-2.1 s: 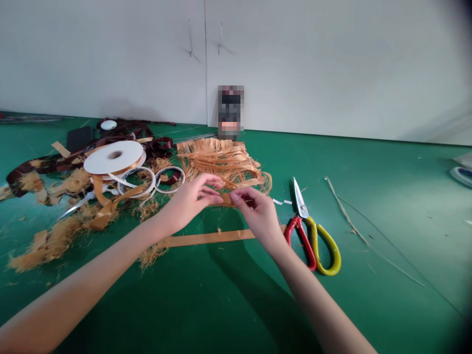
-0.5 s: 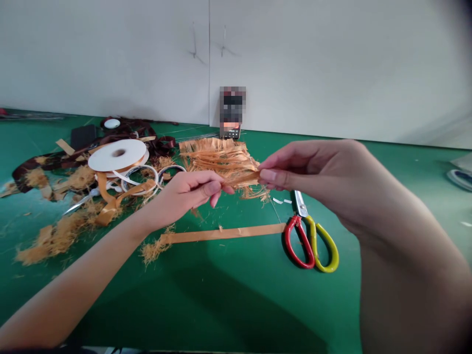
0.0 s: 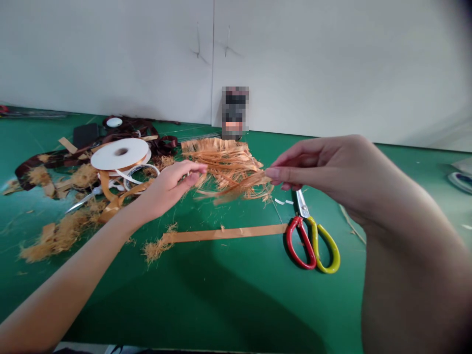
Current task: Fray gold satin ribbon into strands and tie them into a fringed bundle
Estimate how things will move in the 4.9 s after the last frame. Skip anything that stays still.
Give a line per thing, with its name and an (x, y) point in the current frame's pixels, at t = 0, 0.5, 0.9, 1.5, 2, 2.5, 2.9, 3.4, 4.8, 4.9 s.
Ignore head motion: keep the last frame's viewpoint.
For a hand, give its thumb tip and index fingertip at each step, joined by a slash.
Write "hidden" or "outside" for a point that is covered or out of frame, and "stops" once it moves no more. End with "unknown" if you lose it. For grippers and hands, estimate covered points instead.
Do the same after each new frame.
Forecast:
frayed gold ribbon strip: (233, 189) (222, 179) (223, 183) (229, 206) (229, 206) (229, 206) (229, 203) stops
smooth gold satin ribbon strip: (226, 233) (226, 233) (226, 233) (226, 233) (226, 233) (226, 233) (226, 233) (223, 224) (261, 197) (264, 193)
left hand: (203, 177)/(209, 171) (217, 178)/(222, 189) (195, 180)/(195, 189) (185, 181)/(188, 180) (192, 191)/(193, 180) (182, 183)/(182, 183) (184, 185)/(184, 180) (196, 226)/(190, 225) (173, 216)/(162, 190) (177, 225)/(151, 199)
right hand: (263, 173)/(270, 172) (247, 165)/(255, 168) (253, 185)/(259, 188) (281, 196)/(278, 200) (292, 188)/(289, 189) (261, 193)/(264, 193) (255, 200)/(258, 199) (237, 236)/(239, 225) (258, 190)/(262, 197) (264, 186)/(265, 194)

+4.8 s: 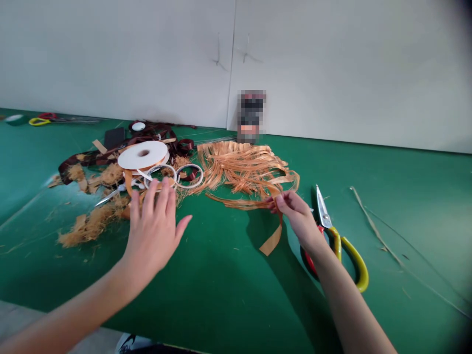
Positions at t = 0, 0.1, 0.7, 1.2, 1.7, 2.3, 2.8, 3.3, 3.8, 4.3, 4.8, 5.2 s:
smooth gold satin ribbon strip: (278, 202) (282, 198) (283, 192) (277, 194) (270, 196) (271, 197) (270, 197) (270, 198) (269, 198) (270, 199) (282, 192) (283, 193)
white ribbon spool: (143, 154) (143, 154) (143, 154) (143, 154) (143, 154) (137, 146) stops
white tape ring: (190, 176) (190, 176) (190, 176) (190, 176) (186, 176) (172, 172) (165, 166) (164, 165) (165, 165) (170, 164) stops
white tape ring: (161, 178) (161, 178) (161, 178) (161, 178) (161, 168) (151, 165) (150, 166) (150, 167) (152, 166) (157, 164) stops
left hand: (188, 215)/(179, 189) (192, 225)/(169, 198) (203, 215)/(192, 193) (175, 188)/(188, 181) (167, 184)/(179, 185) (156, 179)/(166, 181) (184, 182)/(181, 168) (182, 182)/(182, 174) (177, 186)/(173, 189) (164, 195)/(153, 196) (206, 188)/(198, 176) (213, 185)/(207, 174)
right hand: (275, 194)/(278, 202) (281, 191)/(282, 199) (285, 190)/(287, 198) (278, 193)/(281, 202) (272, 196)/(275, 206) (270, 197)/(275, 207) (269, 198)/(275, 208) (268, 198)/(272, 207) (268, 199)/(272, 208) (269, 200)/(273, 208) (282, 192)/(283, 200) (283, 193)/(284, 200)

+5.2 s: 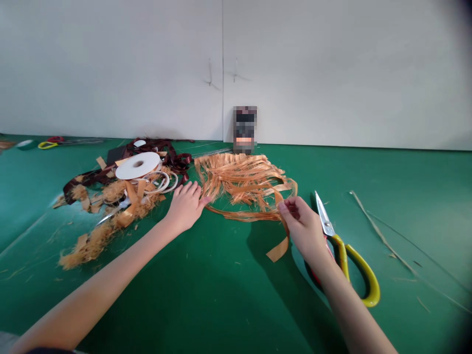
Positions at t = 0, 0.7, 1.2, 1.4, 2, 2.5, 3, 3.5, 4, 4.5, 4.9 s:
smooth gold satin ribbon strip: (280, 203) (262, 203) (248, 194) (255, 194) (254, 209) (260, 235) (250, 243) (245, 242) (242, 244) stops
left hand: (211, 198)/(205, 187) (238, 198)/(239, 178) (236, 187)/(235, 190) (217, 183)/(210, 190) (242, 205)/(257, 188) (254, 214)/(260, 192) (262, 212)/(262, 178) (259, 220)/(261, 182) (260, 219)/(264, 183) (255, 226)/(263, 187) (252, 224)/(263, 196)
right hand: (280, 203)/(282, 210) (262, 199)/(269, 207) (254, 196)/(257, 203) (268, 196)/(274, 203) (244, 217)/(243, 185) (245, 214)/(250, 215) (260, 204)/(258, 215) (254, 207)/(255, 223) (253, 214)/(253, 205) (263, 204)/(253, 196) (251, 216)/(243, 202)

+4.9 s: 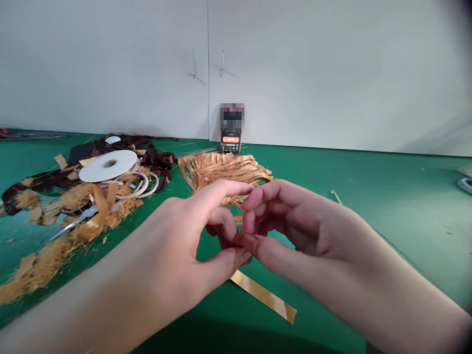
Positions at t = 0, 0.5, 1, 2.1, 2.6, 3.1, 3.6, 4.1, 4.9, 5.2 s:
smooth gold satin ribbon strip: (235, 273) (234, 272) (225, 264) (223, 261) (222, 262) (218, 261) (220, 261) (218, 259) (215, 258) (215, 260)
left hand: (247, 242)/(259, 206) (239, 237)/(253, 193) (242, 235)/(247, 191) (238, 230)/(238, 179) (239, 234)/(241, 185) (238, 228)/(245, 198) (242, 222)/(240, 192) (242, 225)/(234, 179) (242, 222)/(233, 170) (241, 218)/(242, 187)
right hand: (247, 234)/(238, 217) (253, 234)/(249, 224) (258, 218)/(251, 213) (253, 221)/(241, 201) (256, 220)/(245, 200) (259, 222)/(244, 204) (255, 224)/(241, 199) (257, 222)/(246, 201) (254, 218)/(254, 193) (242, 217)/(244, 198)

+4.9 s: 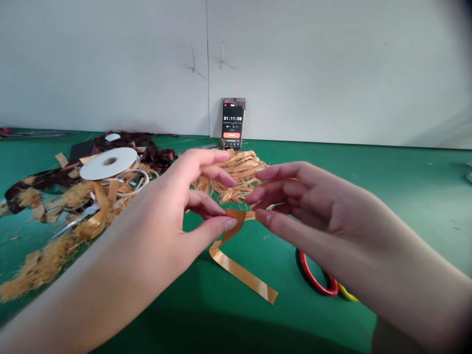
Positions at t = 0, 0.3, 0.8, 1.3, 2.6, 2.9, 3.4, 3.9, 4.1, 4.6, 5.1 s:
smooth gold satin ribbon strip: (215, 251) (214, 253) (247, 265) (231, 268) (234, 260) (235, 259) (235, 260) (234, 261) (232, 260) (232, 261) (239, 257)
left hand: (242, 213)/(233, 160) (242, 210)/(242, 178) (255, 192)/(239, 185) (260, 199)/(242, 190) (248, 213)/(241, 231) (248, 217)/(241, 235) (244, 218)/(235, 236) (246, 210)/(245, 215) (249, 211)/(248, 213) (249, 208)/(243, 221) (265, 224)/(251, 205)
right hand: (255, 210)/(255, 184) (242, 209)/(245, 189) (254, 190)/(242, 181) (240, 209)/(238, 204) (257, 211)/(251, 219) (258, 211)/(251, 218) (270, 197)/(267, 203) (264, 216)/(258, 197) (261, 216)/(259, 201) (257, 218)/(255, 204) (268, 219)/(262, 200)

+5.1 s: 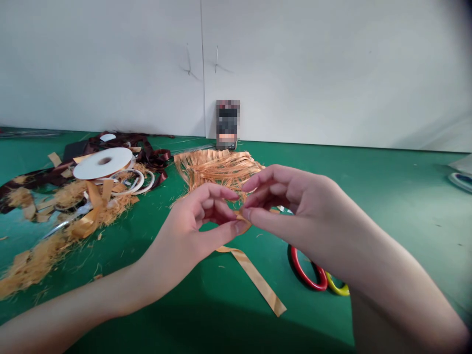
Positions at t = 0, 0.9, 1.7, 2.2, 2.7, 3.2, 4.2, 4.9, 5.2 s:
smooth gold satin ribbon strip: (223, 250) (220, 260) (219, 260) (218, 261) (218, 260) (217, 263) (218, 268) (215, 268) (219, 270)
left hand: (249, 219)/(237, 201) (243, 218)/(231, 204) (245, 221)/(234, 206) (243, 219)/(230, 203) (243, 218)/(231, 203) (243, 218)/(230, 203) (243, 217)/(231, 204) (237, 219)/(229, 204) (242, 217)/(231, 203)
right hand: (251, 214)/(246, 197) (242, 209)/(246, 191) (251, 195)/(254, 184) (244, 205)/(249, 185) (248, 200)/(253, 179) (251, 201)/(256, 177) (248, 197)/(254, 176) (250, 193)/(255, 170) (240, 207)/(249, 180)

